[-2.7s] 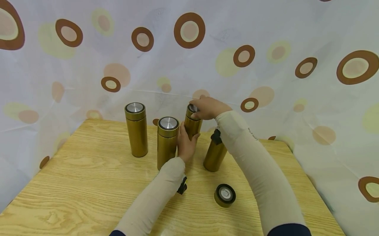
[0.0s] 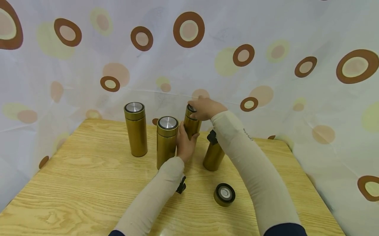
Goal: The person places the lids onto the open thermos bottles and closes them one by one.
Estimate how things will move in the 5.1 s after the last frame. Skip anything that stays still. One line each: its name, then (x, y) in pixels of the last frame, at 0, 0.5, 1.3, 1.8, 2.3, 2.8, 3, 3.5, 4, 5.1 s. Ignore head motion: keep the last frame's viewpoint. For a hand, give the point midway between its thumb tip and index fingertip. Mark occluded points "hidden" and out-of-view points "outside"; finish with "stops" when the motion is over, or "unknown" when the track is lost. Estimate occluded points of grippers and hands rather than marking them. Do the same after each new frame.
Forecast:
left hand: (195, 125) (195, 125) (195, 125) (196, 126) (195, 126) (194, 125) (192, 127) (201, 138) (209, 139) (222, 135)
right hand: (193, 111) (195, 112) (193, 106) (198, 115) (197, 116) (196, 111) (201, 97) (244, 117) (229, 181) (226, 196)

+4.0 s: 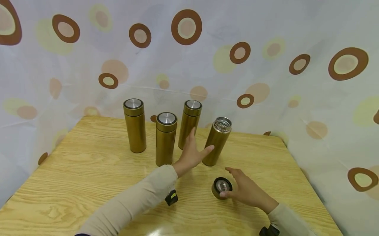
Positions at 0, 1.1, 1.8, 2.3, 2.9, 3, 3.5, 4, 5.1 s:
gold thermos lid with silver top: (221, 188) (222, 191) (222, 193) (222, 192) (227, 179) (230, 175) (246, 152) (251, 142) (239, 121)
left hand: (207, 135) (219, 131) (223, 129) stops
right hand: (226, 176) (223, 189) (223, 192) (222, 190) (227, 176) (230, 172) (246, 149) (253, 140) (243, 115)

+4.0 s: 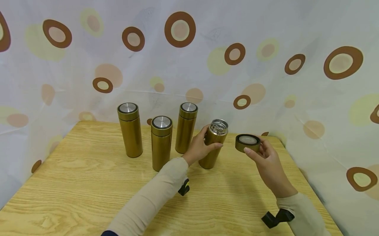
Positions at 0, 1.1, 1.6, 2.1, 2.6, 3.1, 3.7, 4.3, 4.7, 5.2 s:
gold thermos lid with silver top: (248, 144) (235, 123) (222, 121) (220, 124) (220, 123) (221, 124) (221, 124) (219, 124) stops
right hand: (250, 142) (239, 117) (221, 118) (219, 122) (219, 122) (219, 121) (220, 125) (218, 124) (217, 122) (218, 120)

